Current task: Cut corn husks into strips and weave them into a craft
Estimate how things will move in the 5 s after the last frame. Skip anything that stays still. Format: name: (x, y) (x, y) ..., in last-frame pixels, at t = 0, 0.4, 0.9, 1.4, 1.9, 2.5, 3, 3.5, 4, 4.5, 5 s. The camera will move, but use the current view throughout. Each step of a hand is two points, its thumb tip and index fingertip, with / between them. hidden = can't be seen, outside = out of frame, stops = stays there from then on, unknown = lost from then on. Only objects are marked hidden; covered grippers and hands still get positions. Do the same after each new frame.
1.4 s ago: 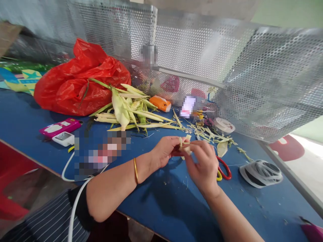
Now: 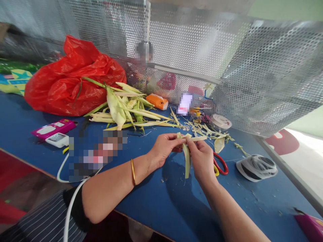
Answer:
knotted corn husk strips: (185, 143) (178, 140) (187, 145) (184, 141) (181, 137) (183, 139) (183, 140) (184, 140) (184, 141) (184, 142) (190, 154)
left hand: (188, 139)/(187, 139) (181, 137)/(182, 137) (191, 150)/(191, 152) (188, 141)/(186, 140) (184, 136)/(183, 135) (187, 139)/(186, 137) (184, 141)/(184, 138) (185, 141)/(185, 140) (182, 143)/(185, 141) (183, 144)/(186, 143) (190, 158)/(192, 162)
right hand: (186, 138)/(185, 143) (183, 146)/(175, 138) (190, 139)/(193, 147) (187, 136)/(187, 147) (195, 142)/(190, 139) (193, 137)/(191, 142) (187, 142)/(191, 149) (188, 143)/(191, 149) (189, 144)/(191, 151) (188, 142)/(189, 146) (189, 138)/(190, 144)

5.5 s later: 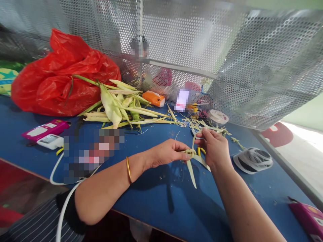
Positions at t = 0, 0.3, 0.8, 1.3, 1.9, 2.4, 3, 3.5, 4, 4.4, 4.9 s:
knotted corn husk strips: (191, 153) (191, 152) (181, 139) (183, 140) (178, 136) (176, 130) (175, 130) (176, 132) (176, 130) (176, 132) (180, 141)
left hand: (197, 160)/(198, 161) (195, 159)/(198, 158) (186, 144)/(185, 144) (193, 144)/(186, 147) (187, 135)/(180, 143) (183, 133)/(182, 133) (181, 131)/(180, 132) (186, 136)/(181, 136) (184, 132)/(178, 136) (182, 133)/(179, 137) (188, 141)/(184, 149)
right hand: (200, 125)/(202, 133) (201, 125)/(202, 131) (189, 135)/(186, 133) (191, 130)/(190, 133) (190, 129)/(187, 135) (177, 139)/(178, 145) (177, 142)/(178, 150) (185, 137)/(182, 140) (189, 137)/(185, 141) (183, 137)/(180, 141) (184, 135)/(186, 141)

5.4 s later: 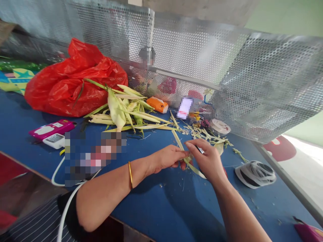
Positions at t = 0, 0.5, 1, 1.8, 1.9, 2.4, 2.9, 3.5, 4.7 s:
knotted corn husk strips: (187, 158) (190, 163) (181, 143) (179, 139) (179, 138) (180, 140) (179, 141) (186, 148) (183, 148)
left hand: (195, 154)/(193, 166) (197, 166)/(196, 176) (188, 142)/(185, 147) (187, 141)/(186, 141) (186, 140)/(186, 139) (188, 142)/(186, 144) (187, 142)/(186, 144) (190, 149)/(187, 157) (190, 145)/(188, 150)
right hand: (187, 143)/(186, 147) (187, 142)/(189, 149) (190, 143)/(189, 148) (196, 141)/(192, 140) (191, 143)/(188, 144) (175, 150)/(178, 160) (174, 153)/(180, 163) (187, 142)/(187, 150) (187, 141)/(185, 146)

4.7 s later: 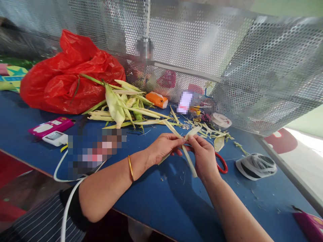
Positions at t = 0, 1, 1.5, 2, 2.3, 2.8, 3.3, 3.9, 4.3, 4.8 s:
knotted corn husk strips: (184, 142) (179, 138) (181, 140) (181, 145) (184, 148) (179, 138) (177, 136) (176, 133) (176, 132) (179, 134)
left hand: (190, 139)/(189, 144) (184, 136)/(185, 137) (185, 134)/(187, 141) (188, 147)/(187, 152) (187, 155)/(190, 160) (181, 133)/(185, 141) (181, 136)/(181, 138) (177, 129)/(181, 134) (179, 132)/(181, 131) (183, 137)/(184, 136)
right hand: (188, 135)/(186, 140) (182, 140)/(179, 141) (187, 139)/(182, 135) (191, 135)/(197, 148) (182, 141)/(182, 145) (191, 135)/(189, 143) (176, 143)/(177, 154) (180, 141)/(183, 154) (182, 141)/(180, 145) (174, 147)/(176, 156)

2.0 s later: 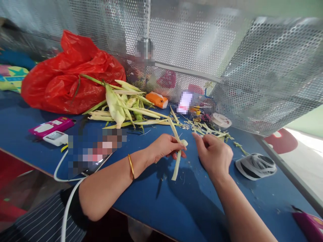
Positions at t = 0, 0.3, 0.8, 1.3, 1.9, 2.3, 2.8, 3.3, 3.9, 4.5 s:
knotted corn husk strips: (181, 145) (183, 148) (179, 138) (177, 136) (176, 133) (176, 132) (178, 134) (177, 133) (178, 134) (178, 145)
left hand: (187, 147)/(186, 151) (187, 155)/(189, 160) (180, 133)/(185, 141) (180, 136)/(181, 138) (177, 129)/(180, 134) (179, 132)/(181, 131) (183, 137)/(183, 135) (182, 133)/(183, 133) (182, 133)/(180, 138) (185, 142)/(183, 147)
right hand: (190, 135)/(196, 148) (181, 141)/(181, 145) (190, 135)/(189, 143) (176, 143)/(177, 154) (180, 141)/(182, 154) (181, 141)/(180, 145) (174, 147)/(176, 156) (184, 138)/(186, 140) (187, 137)/(188, 138) (184, 143)/(182, 146)

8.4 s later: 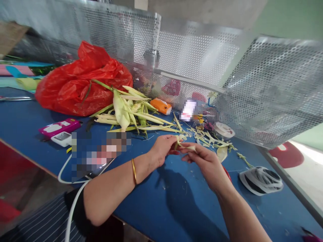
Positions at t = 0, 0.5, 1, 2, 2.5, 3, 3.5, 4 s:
knotted corn husk strips: (181, 143) (187, 152) (189, 151) (190, 149) (184, 143) (186, 145) (188, 148) (188, 149)
left hand: (179, 139)/(183, 142) (192, 153)/(191, 158) (194, 151)/(191, 154) (193, 153)/(189, 149) (186, 143)/(183, 142) (188, 146)/(183, 143) (188, 149)/(185, 145) (189, 150)/(186, 145)
right hand: (185, 152)/(182, 146) (191, 147)/(186, 148) (192, 146)/(196, 157) (193, 145)/(196, 157) (191, 147)/(190, 142) (195, 145)/(193, 150) (206, 141)/(200, 142) (197, 143)/(194, 146)

